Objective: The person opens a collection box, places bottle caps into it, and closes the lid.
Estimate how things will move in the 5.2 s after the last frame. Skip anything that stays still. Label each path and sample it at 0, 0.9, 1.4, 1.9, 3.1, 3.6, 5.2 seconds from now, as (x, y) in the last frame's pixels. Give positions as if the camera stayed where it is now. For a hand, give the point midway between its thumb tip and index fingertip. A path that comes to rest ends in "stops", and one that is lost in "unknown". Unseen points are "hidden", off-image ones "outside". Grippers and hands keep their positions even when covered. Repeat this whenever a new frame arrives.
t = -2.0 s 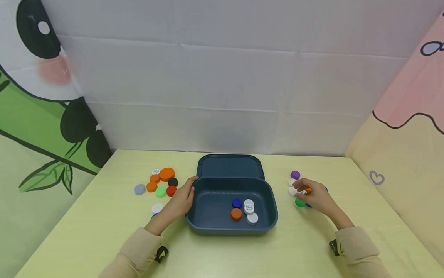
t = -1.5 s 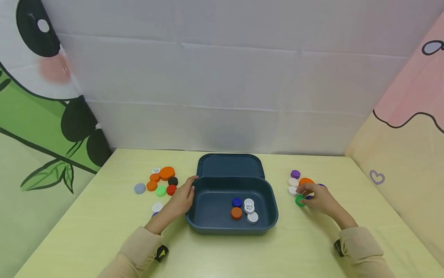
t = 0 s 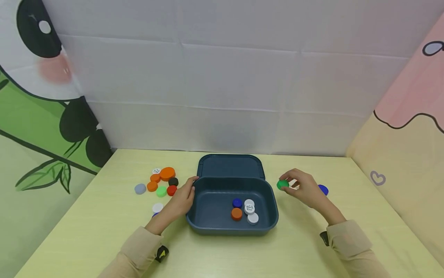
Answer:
green bottle cap: (282, 185) (245, 192) (244, 194) stops
white bottle cap: (293, 191) (293, 191) (293, 191) (293, 191) (293, 191) (293, 191) (283, 182)
right hand: (274, 185) (238, 193) (236, 195) (236, 190) (281, 181) (284, 187) (275, 181)

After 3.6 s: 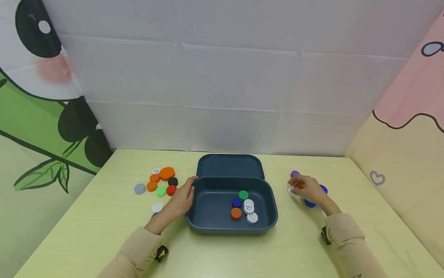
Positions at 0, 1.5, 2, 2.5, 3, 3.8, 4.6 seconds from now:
white bottle cap: (292, 191) (283, 182) (257, 188) (253, 197) (253, 199) stops
right hand: (284, 187) (274, 181) (250, 189) (245, 197) (245, 200) (256, 183) (293, 188)

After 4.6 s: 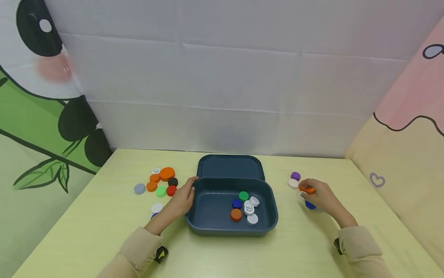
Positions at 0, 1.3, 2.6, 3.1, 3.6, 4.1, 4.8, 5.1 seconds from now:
dark blue bottle cap: (310, 204) (310, 202) (258, 191) (244, 198) stops
right hand: (294, 190) (300, 200) (249, 192) (235, 198) (233, 200) (248, 186) (283, 182) (289, 187)

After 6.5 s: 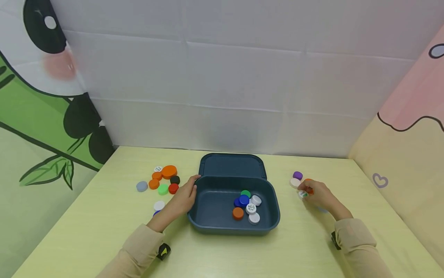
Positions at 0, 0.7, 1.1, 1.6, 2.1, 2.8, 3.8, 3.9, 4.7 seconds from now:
white bottle cap with green logo: (302, 194) (292, 185) (271, 186) (245, 205) (236, 218) (236, 219) (232, 227) stops
right hand: (295, 193) (283, 186) (262, 187) (237, 205) (227, 219) (227, 218) (276, 193) (281, 193) (311, 204)

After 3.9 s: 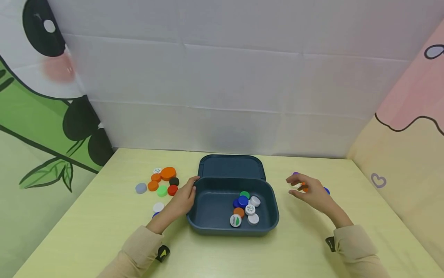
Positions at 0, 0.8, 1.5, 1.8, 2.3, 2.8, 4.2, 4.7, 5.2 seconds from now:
translucent pale blue bottle cap: (323, 197) (323, 197) (323, 206) (321, 202) (302, 190) (266, 198) (245, 224) stops
right hand: (281, 186) (310, 197) (312, 203) (311, 199) (293, 189) (257, 197) (235, 222) (239, 205) (259, 181)

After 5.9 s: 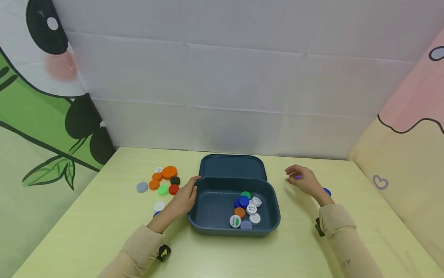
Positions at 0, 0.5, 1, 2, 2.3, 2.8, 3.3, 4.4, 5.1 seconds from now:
off-white bottle cap: (296, 184) (296, 184) (295, 181) (284, 175) (264, 177) (240, 193) (230, 206) (228, 210) (228, 210)
right hand: (280, 175) (285, 178) (287, 180) (275, 175) (256, 178) (230, 195) (221, 207) (235, 186) (284, 172)

